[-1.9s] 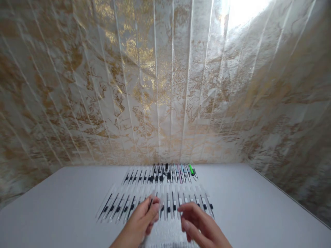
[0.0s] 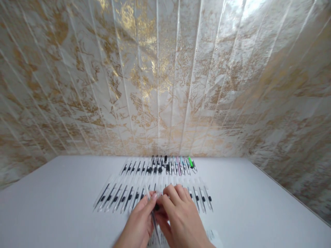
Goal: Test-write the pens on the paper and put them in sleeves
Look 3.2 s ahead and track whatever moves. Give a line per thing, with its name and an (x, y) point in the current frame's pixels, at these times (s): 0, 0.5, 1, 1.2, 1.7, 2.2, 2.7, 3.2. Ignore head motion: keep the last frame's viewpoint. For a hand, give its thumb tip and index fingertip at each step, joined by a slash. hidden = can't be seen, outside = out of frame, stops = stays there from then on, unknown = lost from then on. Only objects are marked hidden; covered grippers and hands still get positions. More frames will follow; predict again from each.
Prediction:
clear pen barrel: (154, 216) (160, 203) (164, 207) (163, 209) (164, 208) (166, 213) stops
black pen tip: (157, 207) (175, 191) (171, 201) (170, 205) (170, 204) hidden hidden hidden
left hand: (162, 194)/(160, 195) (166, 200)/(165, 212) (160, 213)/(161, 220) (158, 217)/(161, 223) (162, 215)/(163, 219) (166, 218)/(168, 220) (166, 219)/(169, 218) (165, 218)/(170, 216)
right hand: (161, 210)/(158, 209) (176, 195)/(173, 196) (173, 202)/(168, 204) (173, 207)/(169, 208) (168, 202)/(175, 211) (171, 203)/(182, 218) (170, 203)/(181, 215) (170, 201)/(180, 215)

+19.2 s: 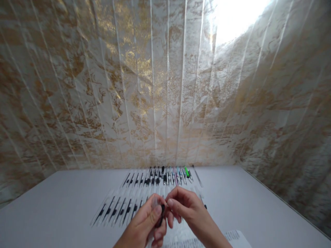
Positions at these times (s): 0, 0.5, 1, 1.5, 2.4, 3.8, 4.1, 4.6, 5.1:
clear pen barrel: (154, 220) (164, 227) (156, 222) (155, 224) (160, 227) (156, 233) (155, 232) (156, 232) (157, 227)
thin pen refill: (162, 214) (180, 201) hidden hidden hidden hidden hidden hidden hidden
black pen tip: hidden (172, 230) (167, 218) (167, 215) (164, 220) hidden hidden hidden hidden
left hand: (164, 203)/(166, 213) (172, 226)/(171, 235) (166, 214)/(169, 223) (165, 212)/(176, 218) (168, 233)/(172, 237) (156, 235)/(162, 246) (157, 236)/(162, 247) (158, 235)/(163, 246) (158, 228)/(163, 234)
right hand: (165, 197)/(168, 206) (195, 178)/(194, 185) (170, 210)/(167, 202) (168, 213)/(168, 217) (169, 225)/(162, 223) (159, 216)/(168, 238) (160, 218)/(165, 236) (159, 222)/(163, 233) (159, 220)/(165, 233)

